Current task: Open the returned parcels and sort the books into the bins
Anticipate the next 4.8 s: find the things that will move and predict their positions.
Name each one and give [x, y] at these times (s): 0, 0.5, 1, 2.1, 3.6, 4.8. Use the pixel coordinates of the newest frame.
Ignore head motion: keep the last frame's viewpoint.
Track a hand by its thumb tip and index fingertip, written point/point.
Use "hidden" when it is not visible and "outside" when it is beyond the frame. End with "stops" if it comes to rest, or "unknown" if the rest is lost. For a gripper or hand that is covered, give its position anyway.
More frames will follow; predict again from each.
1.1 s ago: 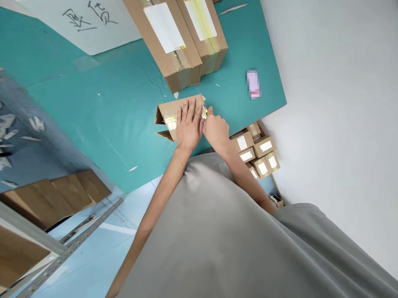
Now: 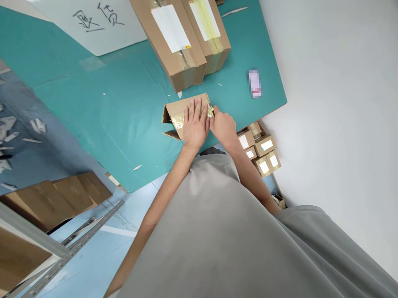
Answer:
small taped cardboard box: [186, 117] [187, 116] [186, 116] [187, 117] [178, 135] [175, 140]
yellow and black utility knife: [213, 113] [214, 114] [214, 111] [227, 109] [227, 117] [227, 117]
left hand: [211, 117]/[211, 104] [213, 116]/[210, 103] [211, 116]/[209, 104] [173, 119]/[156, 112] [167, 153]/[156, 144] [167, 153]/[160, 140]
right hand: [213, 117]/[214, 106] [213, 117]/[216, 118] [212, 116]/[215, 112] [220, 115]/[222, 107] [196, 128]/[193, 117] [180, 134]/[167, 128]

